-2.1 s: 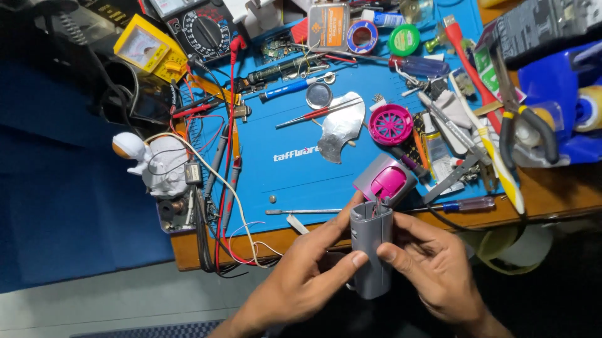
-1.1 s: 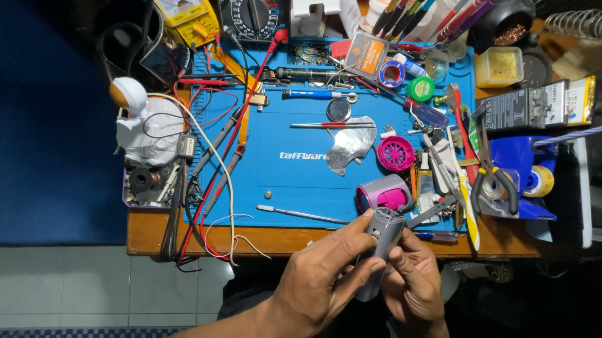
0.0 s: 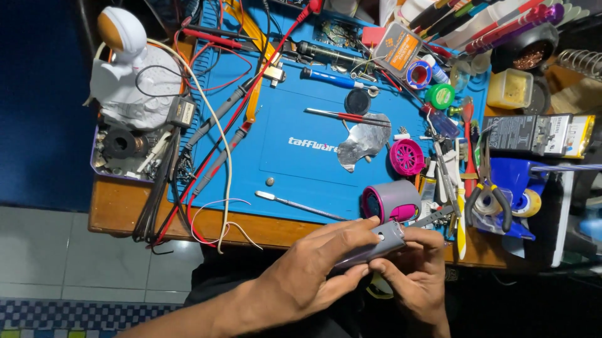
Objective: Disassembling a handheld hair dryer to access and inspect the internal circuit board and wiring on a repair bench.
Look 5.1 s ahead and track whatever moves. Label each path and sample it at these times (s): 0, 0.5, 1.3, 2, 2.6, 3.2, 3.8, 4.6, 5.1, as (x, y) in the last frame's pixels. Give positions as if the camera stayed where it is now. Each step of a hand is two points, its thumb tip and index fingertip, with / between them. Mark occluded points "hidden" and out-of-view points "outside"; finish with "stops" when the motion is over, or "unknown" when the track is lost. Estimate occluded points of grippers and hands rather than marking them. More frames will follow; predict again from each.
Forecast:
gray hair dryer handle with circuit board and battery: (369, 246) (372, 247) (369, 251) (373, 254) (370, 254) (361, 251) (360, 248) (352, 237) (349, 244)
left hand: (367, 274)/(377, 239) (364, 274)/(375, 239) (357, 273)/(367, 259) (362, 279)/(369, 242) (358, 269)/(360, 236) (365, 273)/(358, 225) (359, 269)/(358, 223) (345, 266)/(333, 224) (345, 265)/(333, 227)
right hand: (376, 264)/(401, 237) (381, 268)/(394, 247) (378, 272)/(390, 252) (378, 276)/(393, 252) (365, 277)/(380, 229) (371, 270)/(373, 218) (371, 257)/(370, 218) (383, 242)/(389, 199) (415, 240)/(366, 216)

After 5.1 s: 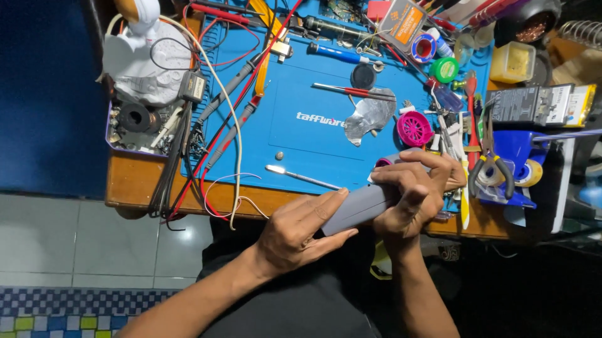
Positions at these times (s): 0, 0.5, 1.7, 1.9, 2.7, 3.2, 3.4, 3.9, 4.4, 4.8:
gray hair dryer handle with circuit board and battery: (358, 208) (364, 210) (384, 220) (386, 220) (387, 222) (383, 219) (380, 217) (378, 222) (377, 221) (371, 222)
gray and pink hair dryer head: (395, 166) (388, 165) (399, 175) stops
left hand: (353, 232)/(342, 193) (369, 238)/(344, 197) (363, 228)/(371, 209) (365, 220)/(371, 208) (373, 219)/(373, 212) (372, 240)/(369, 220) (390, 235)/(370, 216) (384, 240)/(365, 222) (383, 239)/(363, 214) (386, 243)/(360, 214)
right hand: (424, 196)/(374, 182) (419, 184)/(371, 184) (412, 238)/(429, 223) (462, 271)/(476, 251) (468, 279)/(485, 246) (437, 240)/(446, 225) (407, 226)/(411, 210) (420, 229)/(438, 218) (392, 230)/(403, 216) (395, 232)/(405, 219)

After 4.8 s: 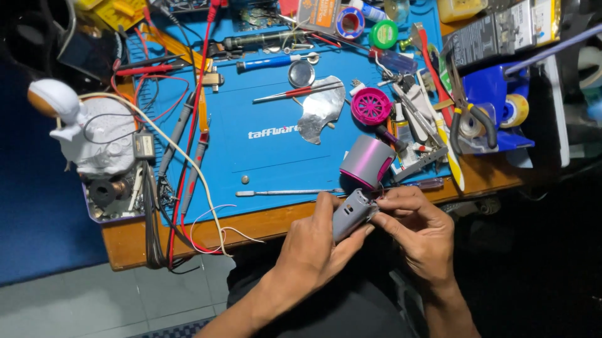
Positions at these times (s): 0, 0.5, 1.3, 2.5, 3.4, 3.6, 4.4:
right hand: (376, 219)/(381, 204) (381, 221)/(388, 207) (376, 216)/(362, 199) (373, 218)/(373, 209) (377, 210)/(372, 204) stops

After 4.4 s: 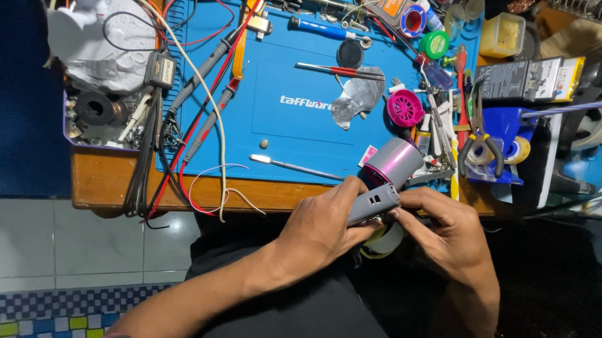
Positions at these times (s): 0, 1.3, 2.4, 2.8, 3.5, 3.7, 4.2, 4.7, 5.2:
gray hair dryer handle with circuit board and battery: (370, 206) (366, 201) (378, 212) (381, 217) (379, 229) (381, 231) (389, 224) (396, 224) (388, 229)
gray and pink hair dryer head: (393, 164) (394, 160) (408, 166) (405, 164) (396, 170) (391, 171) (393, 167) (398, 167) (394, 171)
left hand: (382, 229)/(361, 197) (383, 222)/(358, 194) (390, 219)/(380, 199) (393, 221)/(384, 195) (390, 230)/(384, 215) (386, 227)/(382, 215) (388, 224)/(387, 209) (389, 203)/(392, 204) (380, 215)/(379, 208)
right hand: (394, 214)/(390, 203) (391, 218)/(393, 178) (398, 228)/(439, 170) (399, 235)/(441, 173) (392, 239)/(420, 186) (396, 238)/(416, 189) (388, 229)/(399, 209) (390, 235)/(405, 218) (387, 237)/(409, 222)

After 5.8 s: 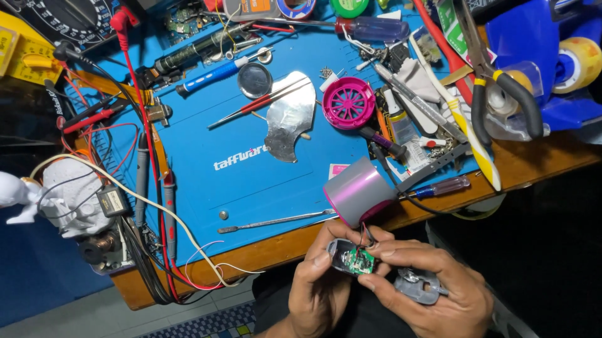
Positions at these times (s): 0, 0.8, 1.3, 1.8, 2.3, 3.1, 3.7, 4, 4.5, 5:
gray hair dryer handle with circuit board and battery: (367, 263) (375, 260) (366, 265) (351, 268) (323, 274) (319, 287) (262, 237) (264, 242) (266, 234) (273, 236)
gray and pink hair dryer head: (359, 192) (359, 180) (353, 179) (349, 181) (355, 175) (349, 177) (278, 134) (274, 131) (265, 139) (267, 142)
left hand: (328, 251)/(359, 243) (369, 249)/(365, 230) (359, 253)/(359, 230) (341, 253)/(347, 234) (321, 243)/(323, 244) (324, 242)/(349, 235) (251, 196)/(281, 172) (257, 206)/(305, 203) (266, 215)/(297, 192) (271, 218)/(301, 199)
right hand: (360, 277)/(384, 256) (386, 245)/(395, 219) (446, 224)/(396, 223) (412, 240)/(380, 240) (368, 267)/(348, 270) (358, 227)/(398, 152) (279, 180)/(300, 107) (354, 167)/(342, 162) (273, 231)/(262, 207) (272, 212)/(266, 198)

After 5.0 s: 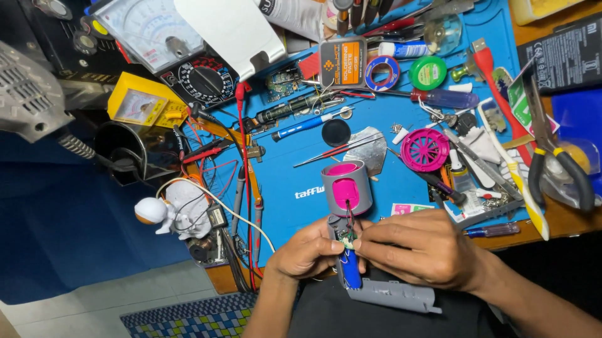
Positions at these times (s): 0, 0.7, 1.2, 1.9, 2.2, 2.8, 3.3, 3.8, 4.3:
gray hair dryer handle with circuit board and battery: (352, 265) (352, 264) (353, 266) (359, 264) (363, 267) (367, 277) stops
gray and pink hair dryer head: (347, 188) (343, 188) (343, 188) (343, 186) (342, 188) (339, 193) (337, 193) stops
left hand: (344, 244)/(365, 226) (346, 252)/(371, 222) (350, 253)/(366, 212) (328, 242)/(367, 223) (345, 234)/(376, 229) (339, 246)/(368, 238) (350, 247)/(372, 232) (345, 250)/(370, 234) (343, 257)/(367, 241)
right hand: (362, 257)/(357, 246) (353, 256)/(353, 249) (353, 262)/(353, 253) (360, 243)/(354, 229) (361, 243)/(355, 232) (362, 254)/(363, 251) (374, 250)/(369, 243) (365, 254)/(363, 244) (364, 249)/(366, 252)

